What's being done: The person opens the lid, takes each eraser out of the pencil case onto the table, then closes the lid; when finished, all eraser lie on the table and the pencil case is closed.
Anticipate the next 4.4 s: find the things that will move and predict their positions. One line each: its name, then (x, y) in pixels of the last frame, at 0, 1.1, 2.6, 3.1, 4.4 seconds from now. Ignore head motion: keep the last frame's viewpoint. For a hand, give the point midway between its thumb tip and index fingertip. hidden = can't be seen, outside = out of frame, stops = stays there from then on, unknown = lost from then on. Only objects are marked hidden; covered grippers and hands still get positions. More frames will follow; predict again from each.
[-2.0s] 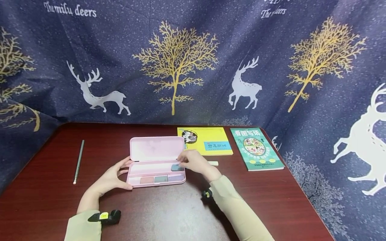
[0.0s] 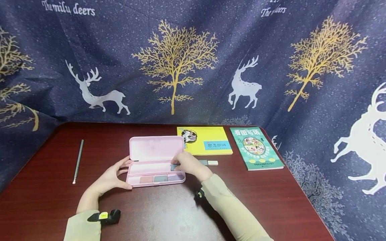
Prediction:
blue eraser: (174, 167) (174, 167) (206, 153) (220, 157) (221, 162)
right hand: (172, 168) (171, 168) (204, 153) (219, 157) (219, 162)

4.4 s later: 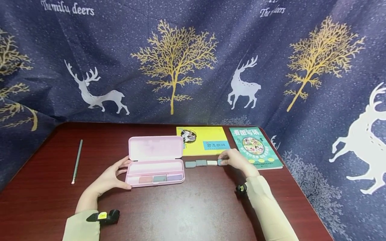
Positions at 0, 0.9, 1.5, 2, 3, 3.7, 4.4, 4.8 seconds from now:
right hand: (219, 162) (218, 160) (213, 155) (193, 153) (144, 175) (143, 179) stops

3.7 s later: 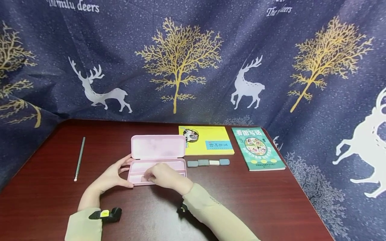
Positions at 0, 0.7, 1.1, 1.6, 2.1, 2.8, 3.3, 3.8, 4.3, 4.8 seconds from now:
pink eraser: (146, 179) (146, 178) (147, 178) (147, 178) (147, 178) (153, 170) (171, 162) (190, 165) (195, 174) (194, 174)
right hand: (145, 178) (144, 178) (145, 177) (143, 179) (144, 178) (150, 169) (169, 162) (188, 165) (194, 173) (192, 173)

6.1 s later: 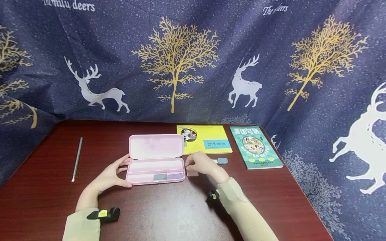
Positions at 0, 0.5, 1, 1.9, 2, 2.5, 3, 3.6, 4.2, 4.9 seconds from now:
gray-green eraser: (160, 177) (160, 177) (160, 177) (156, 177) (156, 177) (156, 177) (157, 177) (157, 177) (159, 175) (174, 165)
right hand: (185, 168) (171, 168) (156, 175) (154, 177) (154, 176) (153, 177) (154, 176) (154, 177) (155, 174) (172, 164)

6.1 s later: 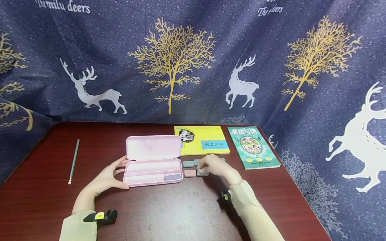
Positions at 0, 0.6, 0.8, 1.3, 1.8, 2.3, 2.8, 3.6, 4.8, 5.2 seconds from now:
right hand: (199, 171) (197, 171) (197, 170) (196, 170) (197, 170) (195, 169) (180, 168) (169, 177) stops

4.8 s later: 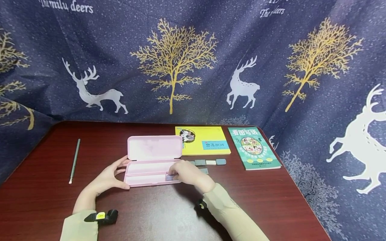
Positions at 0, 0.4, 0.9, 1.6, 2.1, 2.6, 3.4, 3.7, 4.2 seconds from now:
purple eraser: (171, 177) (171, 177) (171, 176) (180, 166) (199, 162) (213, 167) stops
right hand: (170, 178) (171, 177) (170, 176) (179, 166) (198, 163) (212, 167) stops

